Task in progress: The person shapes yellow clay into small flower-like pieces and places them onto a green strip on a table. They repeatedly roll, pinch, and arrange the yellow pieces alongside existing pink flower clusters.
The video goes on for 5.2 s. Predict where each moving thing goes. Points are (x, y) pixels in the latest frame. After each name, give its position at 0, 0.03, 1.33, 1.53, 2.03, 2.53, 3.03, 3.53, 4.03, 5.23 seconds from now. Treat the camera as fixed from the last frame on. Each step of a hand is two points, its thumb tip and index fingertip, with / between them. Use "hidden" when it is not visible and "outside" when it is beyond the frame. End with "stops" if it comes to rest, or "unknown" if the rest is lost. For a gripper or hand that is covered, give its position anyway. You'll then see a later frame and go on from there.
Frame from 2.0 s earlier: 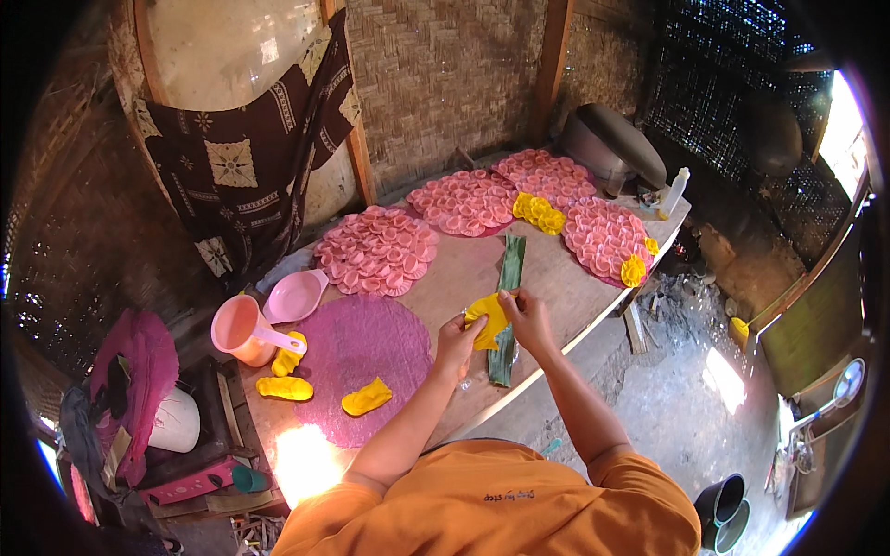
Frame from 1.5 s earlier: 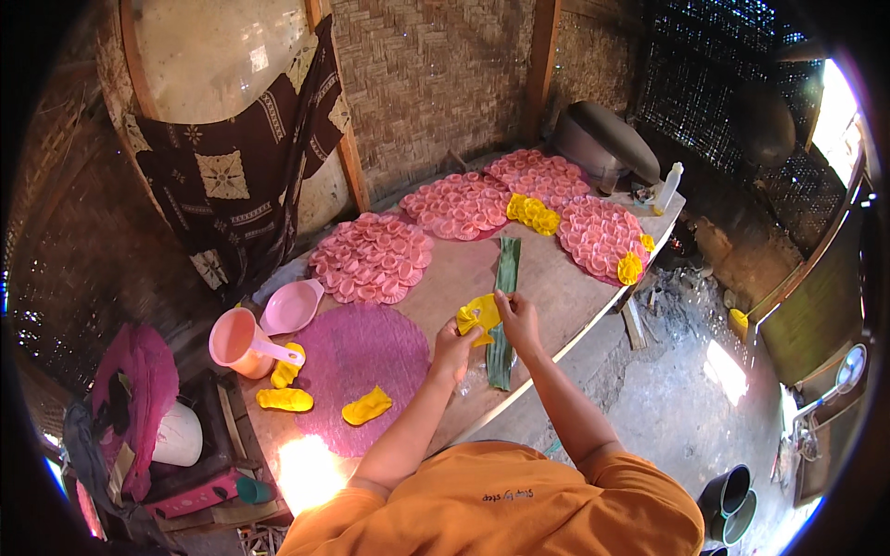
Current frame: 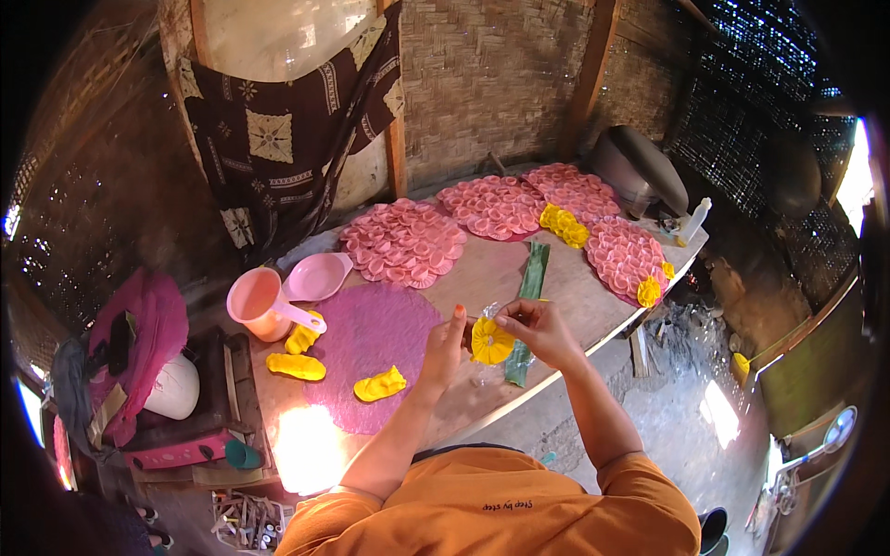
yellow dough flower piece: (491, 341) (489, 341) (407, 343) (414, 343) (415, 339) (412, 301) (390, 302) stops
yellow dough flower piece: hidden hidden (536, 306) (536, 306) (536, 306) (536, 306) (536, 306) (534, 302) (427, 374) (450, 363)
clear plastic sheet: (489, 367) (489, 367) (489, 367) (489, 367) (489, 367) (489, 367) (489, 367) (489, 367) (489, 367) (514, 340)
left hand: (455, 307)/(484, 327) (454, 308)/(482, 328) (419, 341)/(414, 332) (424, 340)/(418, 331) (394, 336)/(403, 335) (384, 340)/(386, 332) (414, 358)/(401, 344) (449, 363)/(453, 340) (396, 329)/(437, 319) (438, 329)/(470, 327)
right hand: (496, 322)/(496, 319) (494, 323)/(495, 321) (426, 332)/(421, 329) (425, 335)/(424, 328) (434, 331)/(430, 320) (419, 302)/(426, 273) (447, 302)/(441, 285) (538, 307)/(549, 298) (441, 363)/(434, 342) (526, 334)/(541, 329)

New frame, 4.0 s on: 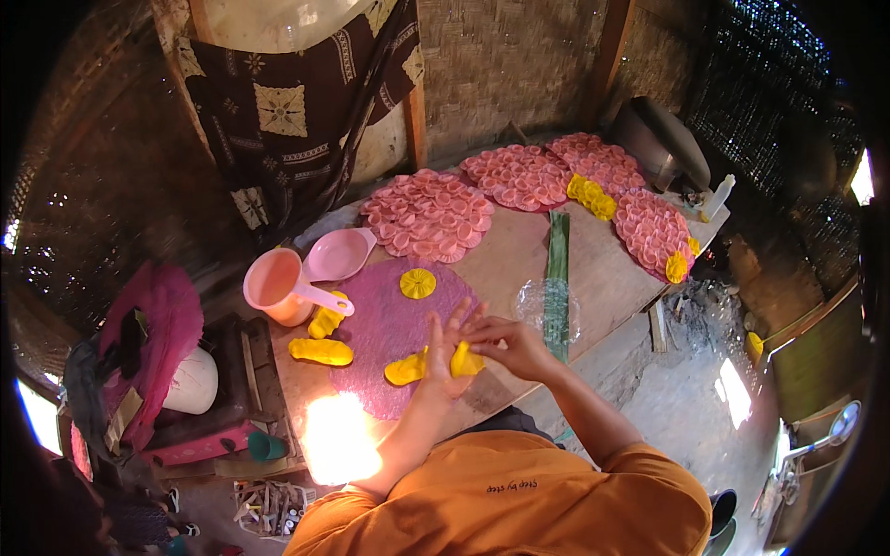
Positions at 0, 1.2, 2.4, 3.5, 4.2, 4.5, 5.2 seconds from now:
yellow dough flower piece: (466, 361) (481, 345) (552, 327) (559, 268) (552, 321) (555, 301) (565, 246)
clear plastic sheet: (547, 311) (545, 320) (545, 336) (550, 290) (532, 347) (521, 329) (550, 274)
left hand: (428, 313)/(471, 301) (467, 309)/(500, 306) (543, 400)/(541, 365) (542, 409)/(536, 378) (540, 404)/(536, 376) (540, 407)/(535, 380) (543, 394)/(537, 372)
right hand: (478, 348)/(469, 326) (557, 314)/(571, 308) (542, 320)/(556, 322) (544, 274)/(562, 255) (534, 331)/(546, 304) (538, 310)/(552, 286) (548, 244)/(560, 224)

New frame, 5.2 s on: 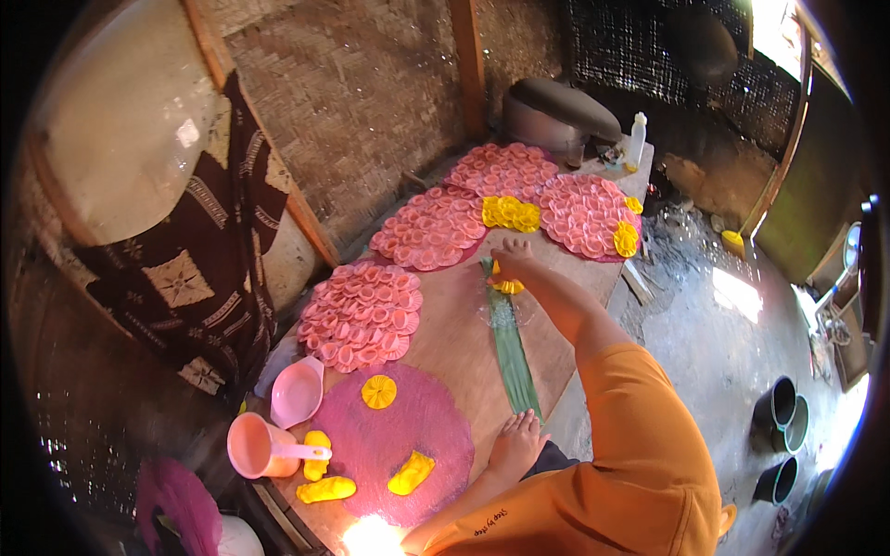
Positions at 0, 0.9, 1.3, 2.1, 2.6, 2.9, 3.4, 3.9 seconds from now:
yellow dough flower piece: (505, 281) (546, 264) (532, 286) (493, 289) (502, 283) (530, 285) (503, 310) (408, 388)
clear plastic sheet: (505, 309) (509, 391) stops
left hand: (548, 434)/(533, 416) (494, 289)/(495, 279) (530, 287)/(527, 276) (457, 287)/(478, 282) (467, 280)/(488, 276) (485, 274)/(507, 280) (472, 307)/(475, 309) (363, 475)/(376, 459)
right hand: (489, 283)/(492, 256) (556, 253)/(554, 240) (540, 269)/(535, 266) (514, 274)/(507, 274) (517, 261)/(508, 264) (529, 265)/(518, 262) (504, 307)/(497, 303) (392, 362)/(402, 376)

